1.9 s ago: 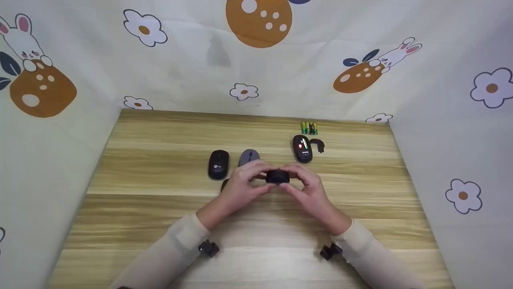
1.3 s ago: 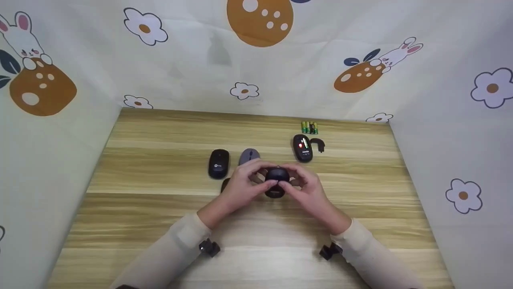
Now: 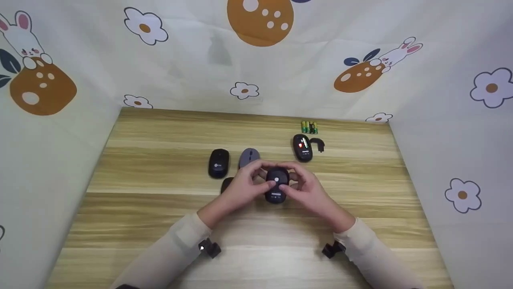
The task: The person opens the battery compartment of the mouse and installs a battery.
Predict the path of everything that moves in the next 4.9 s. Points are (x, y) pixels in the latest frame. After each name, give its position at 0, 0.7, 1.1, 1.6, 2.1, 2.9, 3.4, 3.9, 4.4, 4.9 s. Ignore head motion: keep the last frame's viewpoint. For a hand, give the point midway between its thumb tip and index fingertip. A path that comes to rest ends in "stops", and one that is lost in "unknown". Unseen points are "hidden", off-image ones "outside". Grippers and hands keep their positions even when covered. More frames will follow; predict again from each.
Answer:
black curved battery cover: (278, 173) (282, 170) (283, 167) (290, 161) (314, 147) (336, 142) (335, 143) stops
right hand: (275, 179) (278, 177) (281, 171) (288, 164) (312, 150) (334, 145) (333, 145) (332, 146) (333, 146) (328, 136)

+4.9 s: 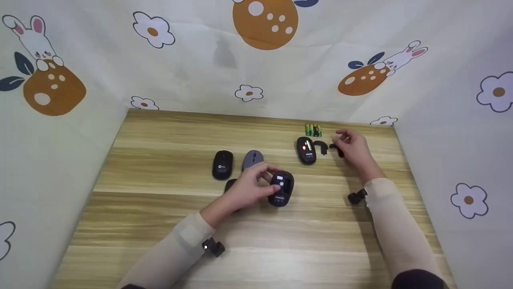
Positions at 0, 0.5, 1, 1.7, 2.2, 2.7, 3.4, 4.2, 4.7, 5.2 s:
green and yellow battery: (319, 130) (319, 130) (320, 130) (325, 128) (322, 135) (307, 154) (290, 174) (289, 179) stops
right hand: (332, 139) (319, 131) (315, 133) (324, 131) (320, 136) (306, 152) (289, 172) stops

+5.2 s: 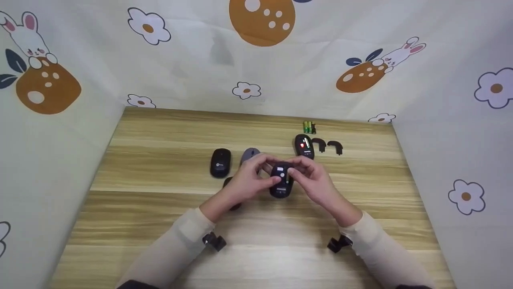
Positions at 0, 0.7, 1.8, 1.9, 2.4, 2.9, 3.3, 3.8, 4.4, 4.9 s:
black wireless mouse: (281, 180) (282, 171) (284, 149) stops
green and yellow battery: (289, 176) (287, 166) (288, 143) stops
gray mouse with black underside: (250, 156) (250, 156) (250, 156) (250, 156) (250, 156) (250, 156) (250, 156) (250, 156) (248, 165) (245, 166)
left hand: (278, 173) (276, 168) (281, 152) (280, 153) (281, 155) (279, 153) (274, 151) (261, 155) (247, 160) (244, 163)
right hand: (283, 169) (280, 175) (281, 152) (280, 152) (281, 154) (281, 154) (283, 155) (278, 160) (257, 167) (250, 165)

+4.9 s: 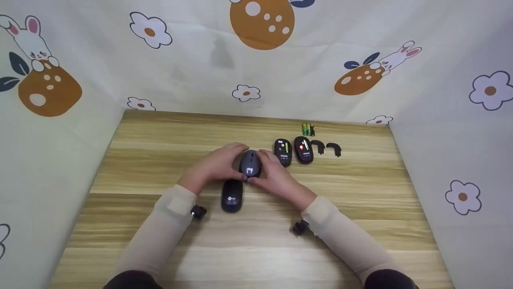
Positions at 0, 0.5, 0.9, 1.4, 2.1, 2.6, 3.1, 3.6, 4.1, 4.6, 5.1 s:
gray mouse with black underside: (250, 165) (251, 165) (254, 166) (262, 167) (273, 174) (276, 176) (278, 173) (277, 180) (277, 182) (277, 185) (278, 187)
left hand: (244, 165) (248, 170) (250, 168) (257, 170) (268, 175) (271, 178) (270, 175) (270, 175) (271, 175) stops
right hand: (250, 167) (249, 169) (252, 169) (259, 171) (270, 179) (274, 179) (277, 175) (278, 172) (277, 171) (275, 177) (276, 177)

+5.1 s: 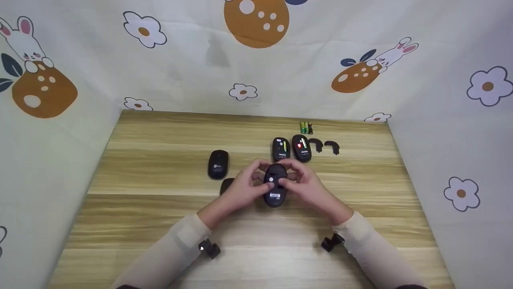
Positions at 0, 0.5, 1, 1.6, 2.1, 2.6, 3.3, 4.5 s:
wide black battery cover: (277, 170) (278, 167) (287, 158) (320, 145) (340, 143) (350, 142) (351, 145) hidden
right hand: (274, 176) (275, 170) (286, 161) (319, 150) (339, 146) (349, 145) (349, 148) (323, 132)

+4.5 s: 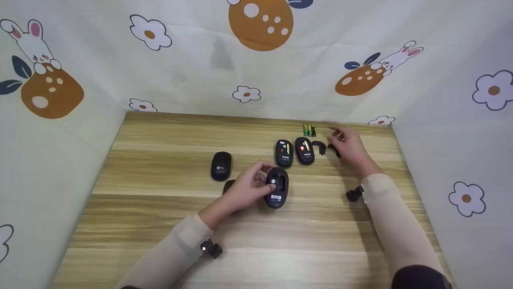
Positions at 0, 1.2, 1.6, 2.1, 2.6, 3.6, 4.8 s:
black and gold battery: (313, 131) (313, 130) (314, 129) (318, 128) (314, 135) (288, 166) (283, 176)
right hand: (326, 135) (309, 131) (309, 132) (314, 129) (311, 136) (289, 164) (279, 173)

